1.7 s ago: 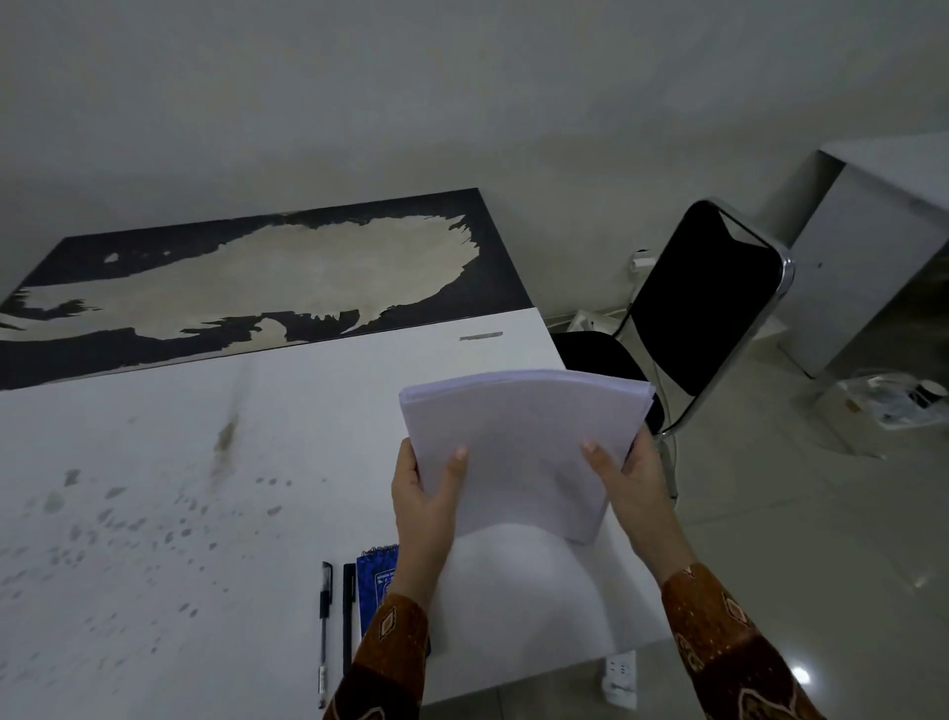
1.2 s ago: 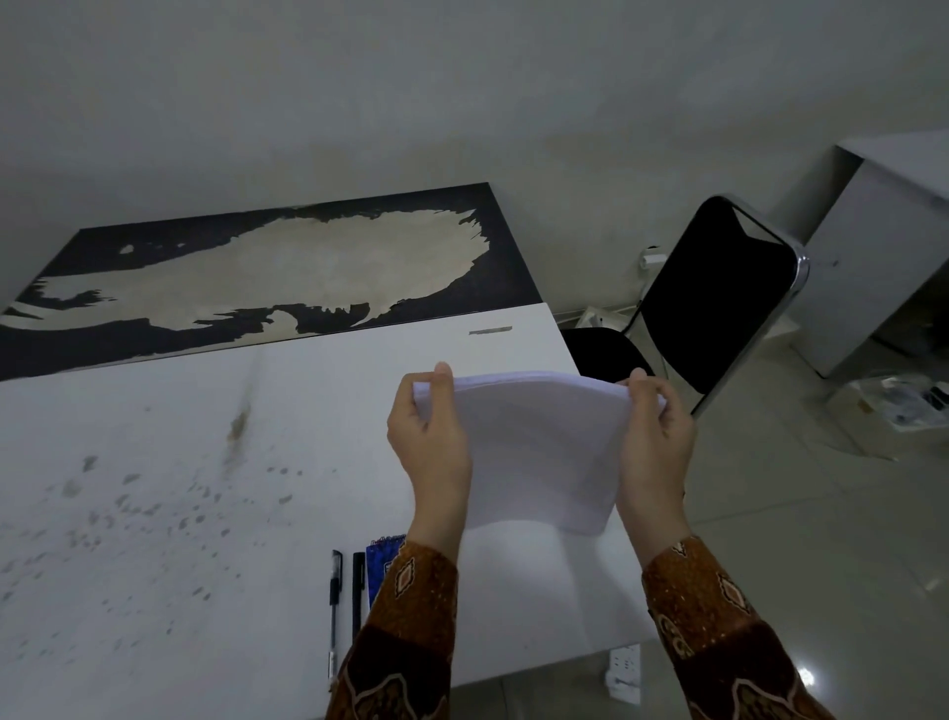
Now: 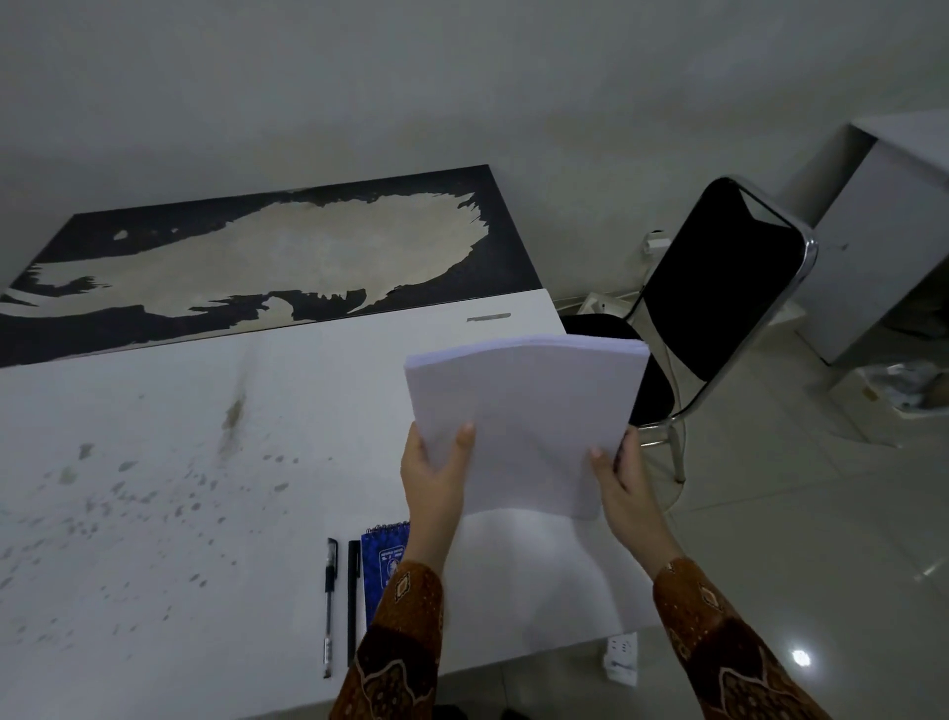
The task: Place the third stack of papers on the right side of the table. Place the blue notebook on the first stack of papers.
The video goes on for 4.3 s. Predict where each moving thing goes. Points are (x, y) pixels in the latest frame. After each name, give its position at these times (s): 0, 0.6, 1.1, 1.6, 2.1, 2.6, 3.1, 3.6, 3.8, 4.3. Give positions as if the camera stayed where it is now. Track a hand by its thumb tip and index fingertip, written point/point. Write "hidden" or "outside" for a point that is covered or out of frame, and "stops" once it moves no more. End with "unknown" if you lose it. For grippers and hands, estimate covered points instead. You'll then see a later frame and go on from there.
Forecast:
stack of white paper: (526, 428) (529, 427) (529, 450) (531, 538) (529, 534) (537, 524) (549, 533) (549, 600) (555, 630) outside
blue spiral notebook: (385, 567) (385, 567) (385, 567) (385, 567) (385, 567) (385, 567) (387, 600) (306, 719) outside outside
left hand: (468, 419)/(455, 404) (480, 427)/(439, 407) (479, 452)/(459, 451) (474, 550)/(446, 515) (476, 548)/(443, 512) (482, 539)/(446, 507) (436, 558)/(382, 527) (436, 605)/(369, 551) (425, 611)/(365, 556) (414, 583)/(372, 552)
right hand: (589, 448)/(593, 412) (583, 453)/(604, 417) (601, 459)/(606, 425) (599, 515)/(598, 474) (600, 523)/(594, 490) (590, 495)/(584, 496) (608, 517)/(595, 499) (617, 588)/(603, 564) (623, 623)/(608, 596) (575, 697)/(560, 671)

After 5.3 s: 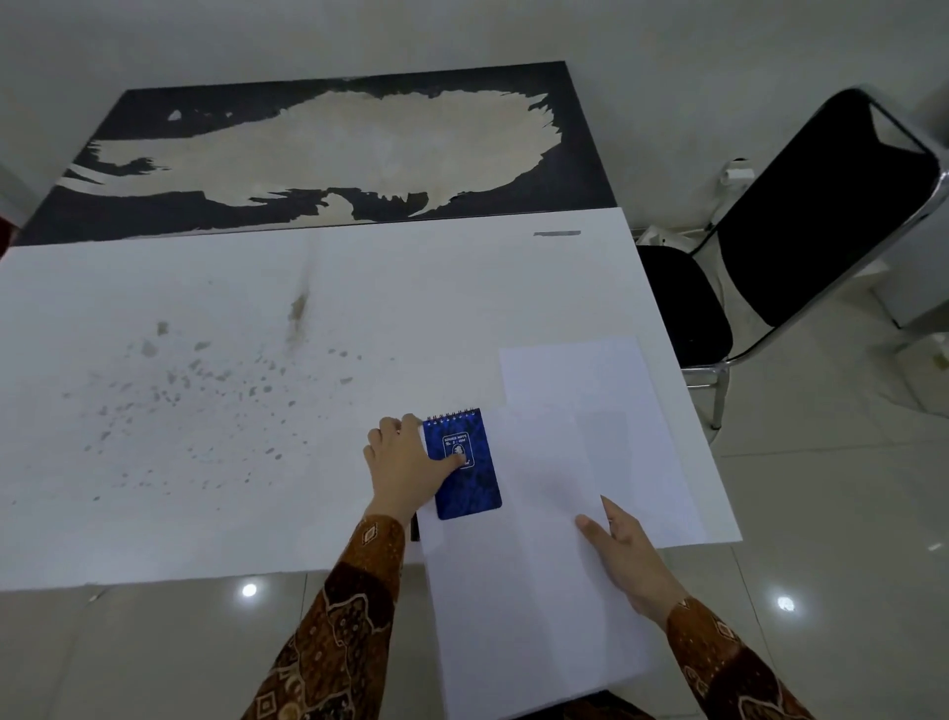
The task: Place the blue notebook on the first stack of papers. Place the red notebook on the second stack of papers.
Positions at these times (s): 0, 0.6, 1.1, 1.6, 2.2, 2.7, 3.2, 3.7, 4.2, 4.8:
stack of white paper: (534, 557) (465, 438) (306, 331) (281, 268) (287, 274) (290, 276) (274, 261) (272, 259) (280, 265) (286, 270)
blue spiral notebook: (461, 465) (398, 363) (262, 276) (263, 228) stops
left hand: (464, 452)/(422, 424) (389, 357)/(391, 355) (253, 268)/(257, 273) (248, 238)/(245, 234) (257, 241)/(226, 222) (247, 235)/(241, 219) (237, 270)/(224, 261) (238, 296)/(235, 286) (265, 253)/(261, 233) (295, 341)/(303, 327)
right hand: (582, 512)/(585, 493) (524, 401)/(511, 388) (366, 310)/(358, 295) (319, 247)/(327, 238) (338, 261)/(355, 242) (330, 255)/(344, 235) (330, 274)/(344, 260) (316, 328)/(324, 300) (316, 328)/(327, 301) (356, 337)/(358, 321)

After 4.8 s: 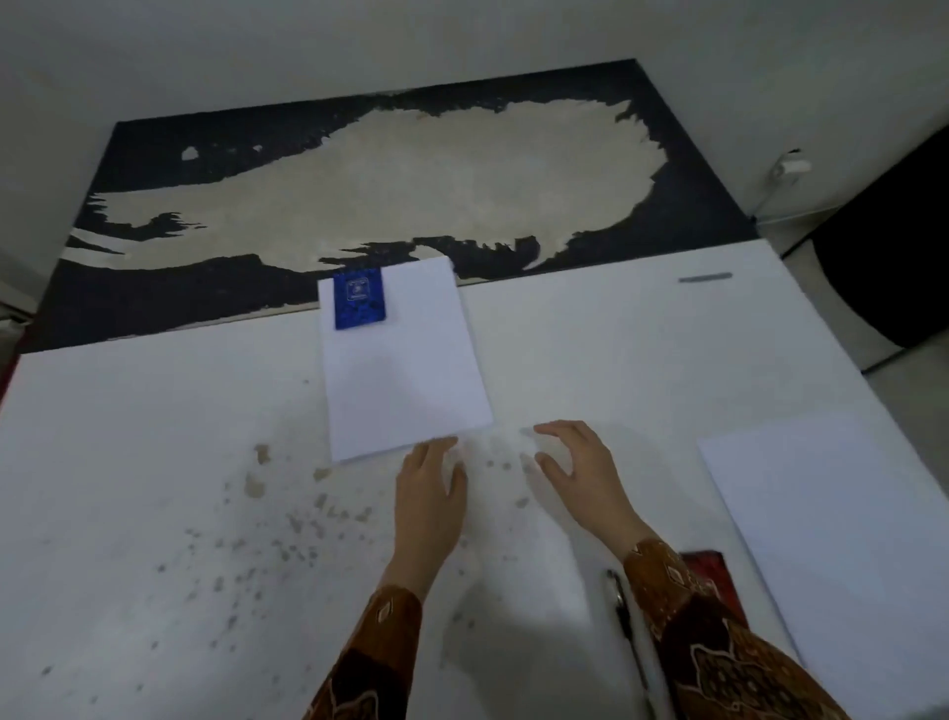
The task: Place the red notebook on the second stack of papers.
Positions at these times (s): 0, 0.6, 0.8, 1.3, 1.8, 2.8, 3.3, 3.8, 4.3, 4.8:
stack of white paper: (838, 557) (838, 557) (734, 504) (736, 499) (738, 502) (777, 584) (791, 651) (723, 627) (738, 610) (745, 597)
red spiral notebook: (715, 591) (715, 591) (715, 591) (715, 591) (715, 591) (705, 616) (747, 602) (721, 587) (711, 544) (724, 511)
left hand: (457, 464)/(457, 441) (867, 624)/(816, 570) (869, 633)/(809, 581) (866, 636)/(814, 593) (865, 643)/(817, 599) (732, 687)/(710, 599) (759, 592)/(735, 575) (750, 648)/(727, 632) (707, 573)/(639, 537) (721, 542)/(703, 521)
right hand: (539, 454)/(532, 430) (922, 568)/(936, 541) (921, 564)/(929, 542) (909, 543)/(917, 543) (905, 539)/(893, 525) outside outside/(937, 661) (891, 674)/(858, 639) (896, 649)/(864, 610) (893, 619)/(861, 583)

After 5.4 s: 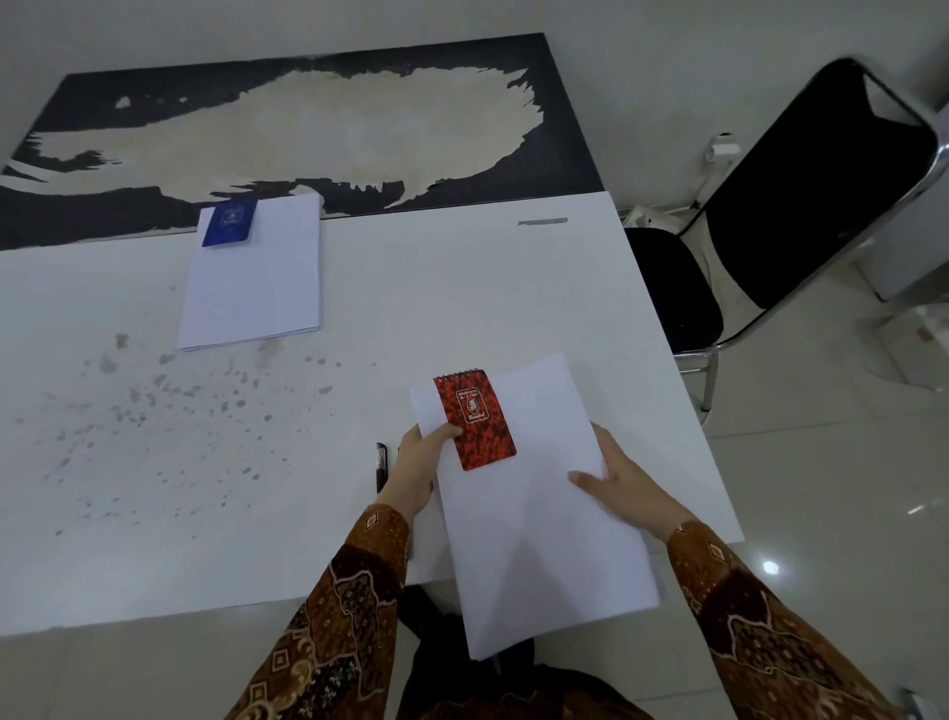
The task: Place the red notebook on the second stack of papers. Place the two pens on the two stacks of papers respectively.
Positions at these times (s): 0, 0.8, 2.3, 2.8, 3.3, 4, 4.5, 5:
stack of white paper: (529, 502) (487, 451) (390, 248) stops
red spiral notebook: (474, 420) (439, 368) (371, 203) stops
clear pen with black cap: (381, 472) (381, 472) (381, 472) (381, 472) (359, 480) (273, 251) (287, 251) (287, 251)
black pen: (406, 522) (406, 522) (406, 522) (406, 522) (410, 475) (415, 240) (398, 222) (396, 230)
left hand: (461, 430)/(460, 420) (419, 367)/(418, 361) (344, 248)/(338, 228) (367, 446)/(357, 435) (369, 496)/(365, 498) (280, 267)/(275, 269) (258, 245)/(255, 250) (207, 281)/(189, 280)
right hand: (570, 467)/(574, 423) (550, 413)/(538, 406) (437, 287)/(452, 266) (409, 465)/(417, 463) (406, 487)/(413, 486) (412, 249)/(421, 249) (387, 240)/(387, 242) (298, 278)/(317, 265)

